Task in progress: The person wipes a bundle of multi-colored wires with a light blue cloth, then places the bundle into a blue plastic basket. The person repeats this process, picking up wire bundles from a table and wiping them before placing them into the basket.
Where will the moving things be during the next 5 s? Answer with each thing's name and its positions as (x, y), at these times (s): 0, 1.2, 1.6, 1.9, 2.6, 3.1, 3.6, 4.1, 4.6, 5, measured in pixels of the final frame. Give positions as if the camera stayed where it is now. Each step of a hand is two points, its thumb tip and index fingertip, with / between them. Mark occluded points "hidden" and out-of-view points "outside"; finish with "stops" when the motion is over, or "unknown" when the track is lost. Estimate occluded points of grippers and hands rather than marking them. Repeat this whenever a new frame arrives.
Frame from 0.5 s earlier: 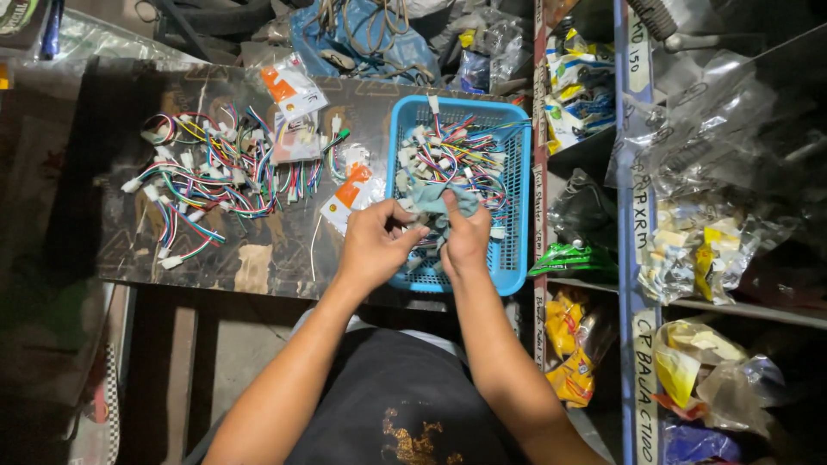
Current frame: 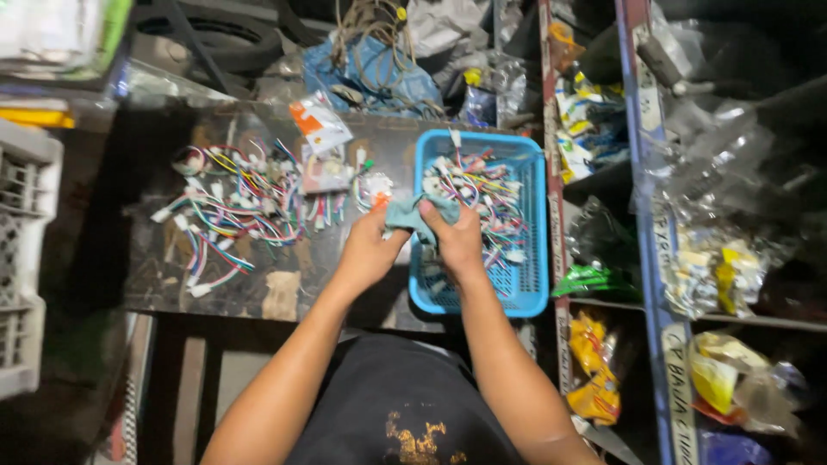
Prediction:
light blue cloth: (419, 214) (435, 210) (492, 213) (440, 242) (446, 199) (408, 222) (432, 200) (425, 207) (434, 223) (445, 209)
multi-colored wire bundle with white connector: hidden (385, 190) (410, 208) (411, 204) (414, 196) (384, 147) (418, 189) (418, 193) (422, 201) (428, 186)
left hand: (406, 234)/(413, 224) (368, 211)/(372, 210) (402, 225)/(404, 222) (422, 241)/(425, 241) (394, 211)/(395, 213) (367, 167)/(372, 171) (404, 199)/(410, 196) (403, 200)/(412, 202) (413, 208)/(422, 200) (402, 201)/(407, 187)
right hand: (416, 206)/(423, 211) (475, 205)/(439, 193) (514, 205)/(515, 195) (432, 238)/(433, 234) (449, 191)/(438, 198) (412, 213)/(394, 200) (438, 168)/(429, 170) (416, 187)/(415, 191) (437, 186)/(428, 201) (468, 171)/(453, 185)

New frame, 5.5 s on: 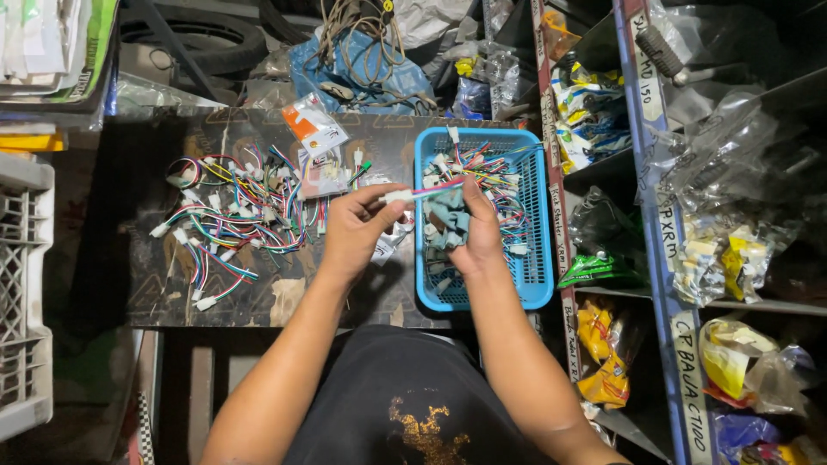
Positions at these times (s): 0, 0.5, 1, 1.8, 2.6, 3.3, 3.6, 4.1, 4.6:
light blue cloth: (447, 218) (431, 191) (426, 213) (407, 211) (476, 196) (505, 192) (482, 201) (495, 195) (497, 189)
multi-colored wire bundle with white connector: (429, 191) (440, 193) (459, 205) (390, 216) (417, 202) (473, 212) (468, 182) (478, 205) (476, 179)
left hand: (402, 207)/(401, 186) (420, 209)/(408, 202) (424, 222)/(419, 213) (367, 228)/(369, 228) (395, 221)/(398, 222) (458, 227)/(454, 227) (451, 205)/(451, 201) (465, 219)/(467, 204) (460, 209)/(448, 183)
right hand: (473, 178)/(456, 189) (441, 194)/(421, 200) (435, 213)/(428, 210) (424, 204)/(417, 202) (493, 188)/(486, 186) (517, 188)/(512, 184) (496, 196)/(489, 194) (508, 184)/(505, 186) (512, 196)/(498, 196)

